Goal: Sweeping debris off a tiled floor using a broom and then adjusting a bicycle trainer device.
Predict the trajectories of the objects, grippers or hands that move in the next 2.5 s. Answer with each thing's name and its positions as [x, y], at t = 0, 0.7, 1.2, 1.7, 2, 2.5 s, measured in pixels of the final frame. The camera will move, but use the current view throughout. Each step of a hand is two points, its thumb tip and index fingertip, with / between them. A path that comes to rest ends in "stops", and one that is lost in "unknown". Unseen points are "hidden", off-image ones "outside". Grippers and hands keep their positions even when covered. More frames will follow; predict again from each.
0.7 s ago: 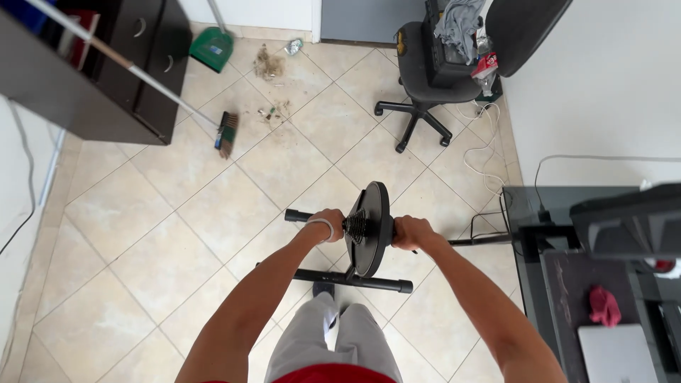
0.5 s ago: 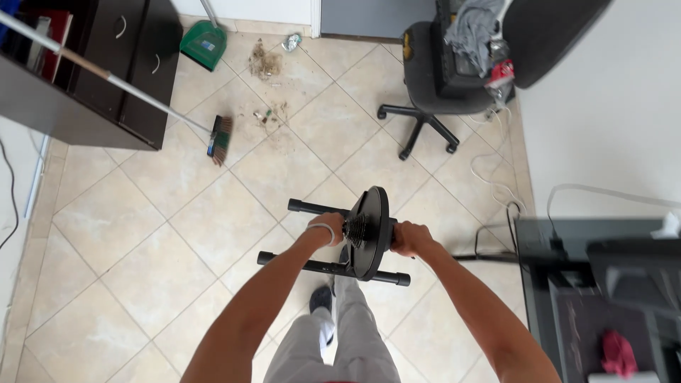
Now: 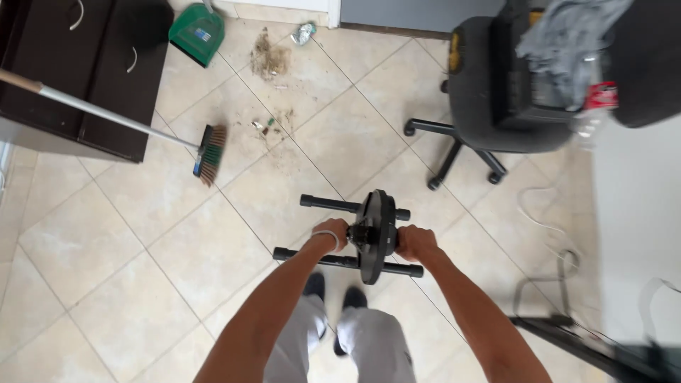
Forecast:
black bicycle trainer: [371, 238] [371, 205] stops
left hand: [340, 240]/[344, 235] [346, 214]/[342, 211] [344, 218]/[336, 213] [348, 215]/[341, 212] [371, 171]/[369, 166] [318, 123]/[372, 128]
right hand: [397, 247]/[402, 241] [398, 213]/[398, 207] [396, 219]/[399, 216] [396, 216]/[398, 212] [405, 192]/[396, 188] [420, 146]/[388, 130]

